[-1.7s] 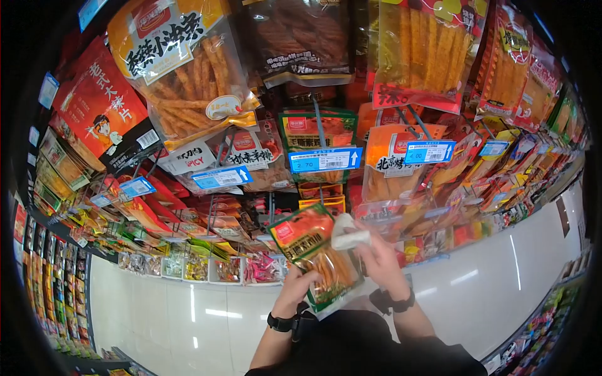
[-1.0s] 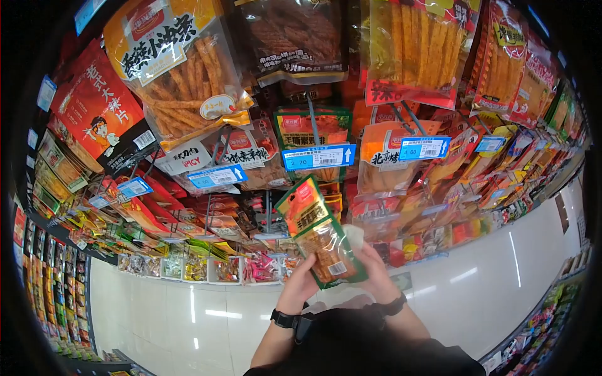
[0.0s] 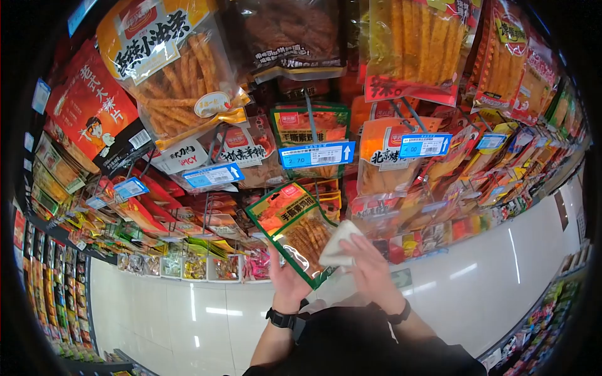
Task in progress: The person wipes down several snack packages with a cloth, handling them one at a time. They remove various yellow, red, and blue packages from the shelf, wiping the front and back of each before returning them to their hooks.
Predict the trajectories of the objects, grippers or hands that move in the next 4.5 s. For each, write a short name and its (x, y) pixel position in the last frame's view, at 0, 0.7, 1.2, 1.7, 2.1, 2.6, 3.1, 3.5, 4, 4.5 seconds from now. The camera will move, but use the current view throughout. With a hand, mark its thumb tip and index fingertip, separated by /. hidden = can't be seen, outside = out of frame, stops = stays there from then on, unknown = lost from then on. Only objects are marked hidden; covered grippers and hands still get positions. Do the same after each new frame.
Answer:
green-edged snack package: (298, 232) (311, 227) (317, 232) (329, 235) (332, 244) (300, 229) (314, 225) (298, 212) (314, 196) (319, 183)
white cloth: (340, 244) (316, 255) (329, 220) (313, 226) (319, 221) (331, 235) (346, 232) (357, 227) (324, 212) (321, 208)
blue price tag marked 2.70: (317, 155) (317, 155) (317, 155) (317, 155) (317, 155) (317, 155) (317, 155) (317, 155) (320, 154) (317, 139)
left hand: (265, 247)/(301, 231) (329, 274)/(327, 256) (327, 279)/(326, 251) (331, 283)/(334, 256) (331, 283)/(333, 252) (309, 263)/(301, 239) (317, 246)/(318, 236) (309, 237)/(301, 225) (310, 224)/(297, 209) (310, 218)/(300, 205)
right hand: (351, 270)/(340, 262) (329, 272)/(315, 262) (338, 244)/(328, 234) (329, 243)/(320, 234) (335, 236)/(328, 224) (343, 250)/(335, 239) (346, 241)/(339, 228) (379, 225)/(370, 208) (350, 208)/(332, 178) (344, 202)/(322, 191)

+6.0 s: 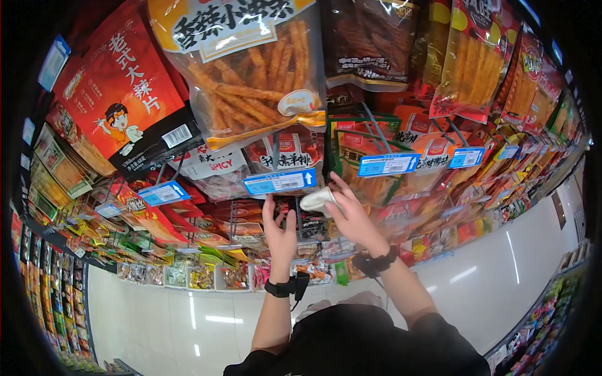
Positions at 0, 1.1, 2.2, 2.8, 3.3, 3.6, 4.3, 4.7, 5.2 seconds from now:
white cloth: (318, 200) (309, 217) (319, 276) (279, 308) (280, 306) (307, 272) (290, 259) (288, 254) (277, 257)
dark red snack package with white label: (285, 163) (286, 181) (277, 243) (259, 243) (265, 247) (277, 251) (284, 257) (292, 265) (299, 271)
left hand: (292, 212)/(271, 195) (265, 207)/(257, 202) (267, 269)/(291, 256) (246, 271)/(271, 259) (252, 271)/(282, 266) (278, 290)/(292, 267) (300, 307)/(305, 294) (302, 307)/(305, 300) (308, 310)/(308, 304)
right hand: (330, 204)/(323, 193) (315, 214)/(312, 201) (334, 298)/(327, 284) (294, 321)/(278, 312) (294, 320)/(277, 314) (313, 292)/(307, 276) (296, 287)/(284, 280) (294, 282)/(286, 276) (294, 280)/(283, 271)

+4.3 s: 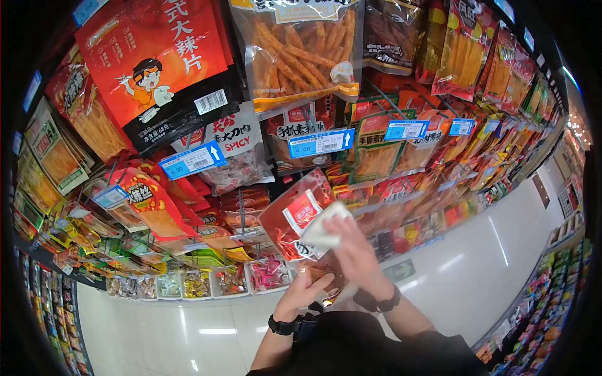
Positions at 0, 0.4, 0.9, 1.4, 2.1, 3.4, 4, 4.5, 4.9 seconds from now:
white cloth: (325, 226) (326, 219) (317, 222) (337, 241) (378, 234) (340, 252) (338, 221) (314, 231) (317, 212)
dark red snack package with white label: (309, 233) (318, 239) (324, 246) (291, 225) (322, 226) (309, 216) (319, 216) (323, 218) (327, 228)
left hand: (331, 282)/(333, 269) (333, 282)/(334, 274) (338, 285)/(337, 280) (299, 268)/(301, 247) (318, 270)/(325, 254) (339, 284)/(323, 240) (340, 273)/(329, 241) (337, 277)/(322, 240) (337, 281)/(327, 245)
right hand: (334, 253)/(321, 248) (335, 247)/(326, 242) (336, 243)/(324, 236) (349, 258)/(340, 245) (386, 239)/(378, 224) (351, 270)/(338, 259) (347, 245)/(336, 234) (332, 241)/(320, 233) (337, 228)/(323, 215)

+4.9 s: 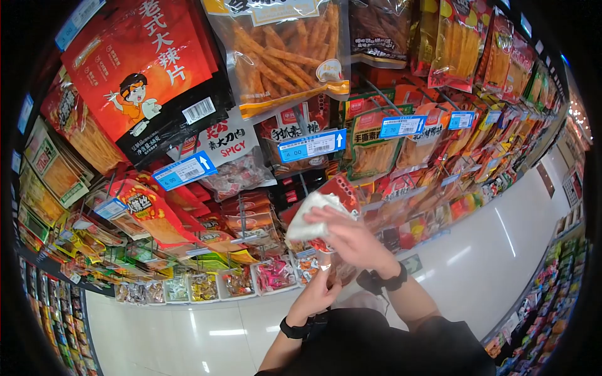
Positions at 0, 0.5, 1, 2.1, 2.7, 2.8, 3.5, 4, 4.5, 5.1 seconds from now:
white cloth: (313, 216) (348, 234) (354, 248) (341, 189) (334, 188) (335, 189) (334, 191) (315, 217) (289, 216) (268, 192)
dark red snack package with white label: (326, 230) (313, 216) (314, 223) (310, 204) (308, 183) (307, 181) (308, 168) (309, 153) stops
blue price tag marked 4.00: (311, 146) (311, 146) (311, 146) (310, 128) (309, 128) (310, 129) (310, 130) (313, 147) stops
left hand: (338, 283)/(327, 247) (314, 259)/(298, 235) (322, 247)/(315, 238) (311, 229)/(286, 232) (304, 214)/(283, 214) (306, 207)/(282, 214) (305, 193)/(279, 202) (302, 206)/(280, 203) (264, 227)/(247, 224) (244, 228)/(228, 223)
right hand: (334, 231)/(319, 218) (355, 247)/(345, 234) (363, 256)/(351, 247) (355, 175)/(332, 175) (351, 172)/(325, 172) (353, 173)/(326, 173) (350, 176)/(323, 170) (332, 202)/(313, 185) (300, 199)/(288, 193) (269, 189)/(264, 177)

